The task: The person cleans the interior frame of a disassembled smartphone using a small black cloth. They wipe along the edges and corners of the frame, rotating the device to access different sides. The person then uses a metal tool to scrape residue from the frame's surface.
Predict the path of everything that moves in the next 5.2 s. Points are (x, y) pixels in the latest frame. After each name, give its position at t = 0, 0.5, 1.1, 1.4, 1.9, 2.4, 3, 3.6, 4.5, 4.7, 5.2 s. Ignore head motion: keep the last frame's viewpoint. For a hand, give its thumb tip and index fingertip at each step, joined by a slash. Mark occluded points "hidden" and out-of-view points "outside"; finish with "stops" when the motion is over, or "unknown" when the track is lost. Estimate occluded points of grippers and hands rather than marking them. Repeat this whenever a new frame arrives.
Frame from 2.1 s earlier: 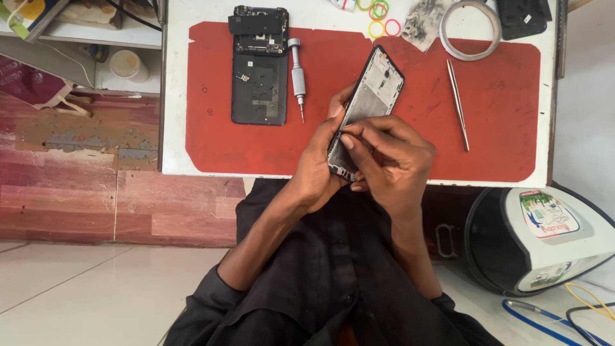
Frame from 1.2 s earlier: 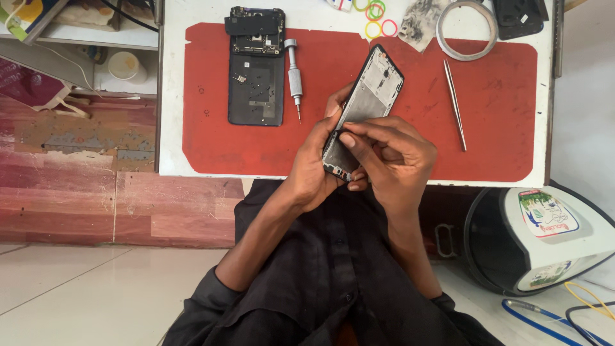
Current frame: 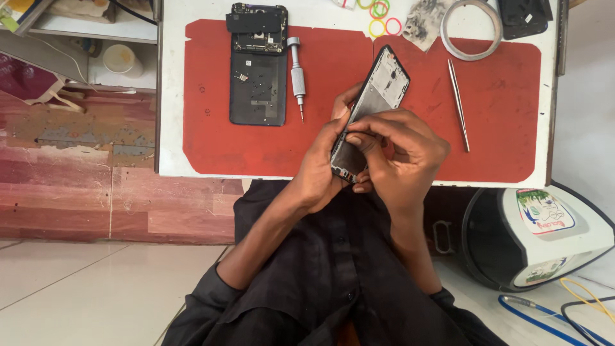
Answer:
small black cloth: (347, 133) (339, 145) (345, 134) (339, 131) (333, 141) (337, 144) (350, 139) (345, 135) (342, 133) (337, 135) (341, 139)
left hand: (338, 108)/(367, 90) (337, 113)/(364, 94) (330, 101)/(364, 88) (330, 97)/(371, 103) (326, 110)/(366, 129) (334, 107)/(362, 84) (334, 102)/(359, 80) (327, 104)/(359, 87) (328, 105)/(357, 88) (327, 102)/(365, 104) (332, 102)/(359, 84)
right hand: (353, 128)/(359, 119) (362, 131)/(351, 128) (348, 139)/(352, 120) (344, 142)/(347, 124) (335, 142)/(339, 126) (339, 146)/(342, 132) (353, 140)/(357, 125) (348, 139)/(351, 123) (348, 137)/(349, 121) (341, 139)/(342, 123) (345, 143)/(349, 124)

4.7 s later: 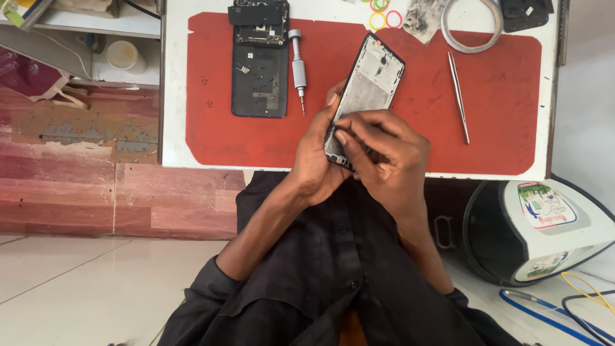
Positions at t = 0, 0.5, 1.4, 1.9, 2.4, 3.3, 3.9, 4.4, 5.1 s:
small black cloth: (337, 129) (342, 133) (338, 129) (346, 131) (334, 143) (340, 132) (349, 132) (349, 138) (348, 143)
left hand: (327, 96)/(366, 99) (333, 96)/(359, 79) (330, 105)/(370, 119) (335, 100)/(361, 85) (336, 96)/(365, 82) (334, 96)/(365, 81) (335, 99)/(363, 87) (340, 101)/(368, 86) (340, 102)/(365, 85)
right hand: (341, 133)/(342, 117) (346, 137)/(350, 118) (343, 134)/(345, 122) (350, 134)/(350, 120) (340, 142)/(340, 131) (344, 136)/(347, 124) (354, 137)/(362, 116) (363, 130)/(357, 123) (372, 137)/(355, 125)

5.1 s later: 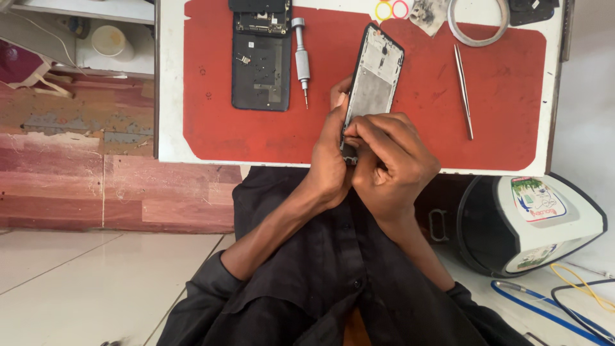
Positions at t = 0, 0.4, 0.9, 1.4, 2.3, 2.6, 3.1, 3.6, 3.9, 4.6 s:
silver smartphone frame with black edges: (372, 93) (371, 88) (367, 84) (364, 83) (361, 79) (362, 79) (358, 82) (370, 92) (375, 92) (368, 93)
small black cloth: (348, 137) (351, 125) (348, 126) hidden hidden hidden (383, 122) (368, 130) (339, 141) (342, 132)
left hand: (340, 95)/(365, 78) (337, 93)/(360, 70) (331, 97)/(351, 75) (331, 90)/(355, 64) (329, 89)/(350, 58) (331, 90)/(351, 58) (317, 85)/(374, 90) (318, 88)/(373, 91) (323, 94)/(366, 76) (325, 99)/(357, 83)
right hand: (372, 132)/(355, 119) (358, 126)/(360, 119) (366, 122)/(356, 117) (362, 136)/(352, 133) (359, 134)/(348, 131) (361, 134)/(350, 133) (384, 121)/(386, 118) (372, 135)/(376, 115) (344, 150)/(348, 134) (346, 138)/(351, 123)

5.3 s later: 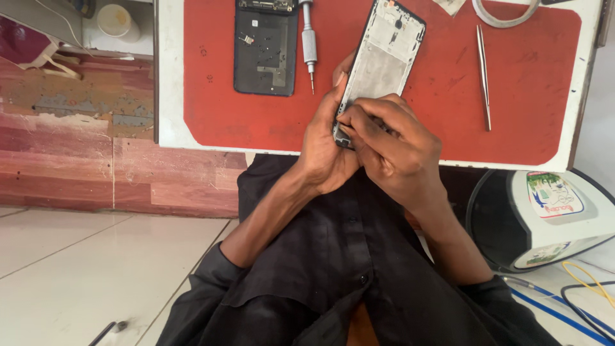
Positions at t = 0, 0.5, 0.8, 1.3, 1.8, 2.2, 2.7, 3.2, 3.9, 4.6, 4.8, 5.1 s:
silver smartphone frame with black edges: (380, 74) (381, 74) (382, 72) (381, 72) (381, 71) (382, 72) (382, 75) (383, 73) (383, 75) (381, 72) (379, 72) (368, 67)
small black cloth: (342, 123) (350, 114) (340, 129) (346, 116) (346, 125) (335, 137) (339, 130) (337, 142) (340, 144) (354, 146) (354, 151) hidden
left hand: (336, 80)/(383, 83) (338, 76)/(369, 52) (336, 77)/(367, 53) (339, 74)/(386, 79) (339, 73)/(385, 68) (338, 78)/(378, 67) (339, 84)/(382, 90) (332, 102)/(358, 89) (342, 87)/(388, 97) (344, 85)/(372, 64) (345, 75)/(374, 51) (342, 78)/(356, 42)
right hand: (344, 127)/(344, 114) (351, 120)/(356, 103) (344, 130)/(341, 122) (346, 122)/(351, 108) (350, 126)/(353, 115) (339, 134)/(339, 123) (342, 131)/(345, 119) (346, 140)/(341, 128) (344, 144)/(348, 133) (363, 149)/(367, 136) (353, 155)/(363, 139) (348, 152)/(355, 137)

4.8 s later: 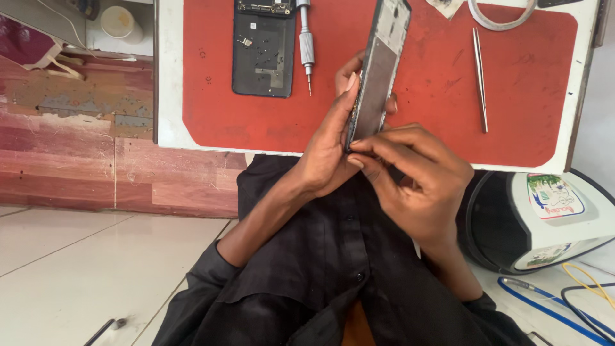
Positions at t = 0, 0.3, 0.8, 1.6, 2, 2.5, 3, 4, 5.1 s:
silver smartphone frame with black edges: (379, 73) (367, 69) (401, 78) (383, 111) (369, 120) (367, 123) (366, 122) (367, 135) (366, 132)
small black cloth: (353, 152) hidden hidden (478, 108) (391, 50) (377, 46) (374, 48) (368, 70) (347, 132)
left hand: (344, 76)/(373, 53) (341, 80)/(355, 44) (331, 64)/(420, 87) (352, 109)/(361, 45) (330, 103)/(351, 39) (334, 108)/(351, 51) (322, 102)/(351, 52) (335, 101)/(402, 102) (338, 91)/(399, 136)
right hand: (352, 156)/(362, 140) (347, 153)/(353, 138) (597, 142)/(578, 136) (478, 103)/(495, 96) (388, 57)/(404, 38) (380, 59)/(393, 39) (378, 61)/(392, 44) (369, 78)/(374, 61) (351, 136)/(350, 124)

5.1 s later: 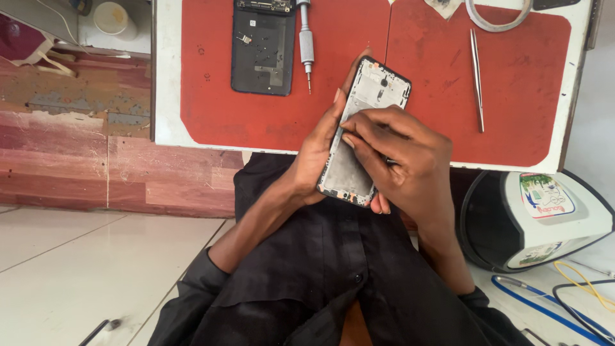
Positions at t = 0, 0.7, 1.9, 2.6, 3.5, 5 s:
small black cloth: (345, 132) (341, 156) (383, 88) (375, 62) (367, 79) (376, 70)
left hand: (336, 91)/(396, 136) (339, 94)/(385, 98) (327, 96)/(398, 125) (331, 97)/(397, 148) (341, 97)/(395, 159) (337, 96)/(397, 107)
right hand: (350, 136)/(348, 124) (349, 163)/(346, 148) (385, 101)/(391, 85) (376, 70)/(386, 51) (370, 87)/(372, 79) (381, 79)/(392, 61)

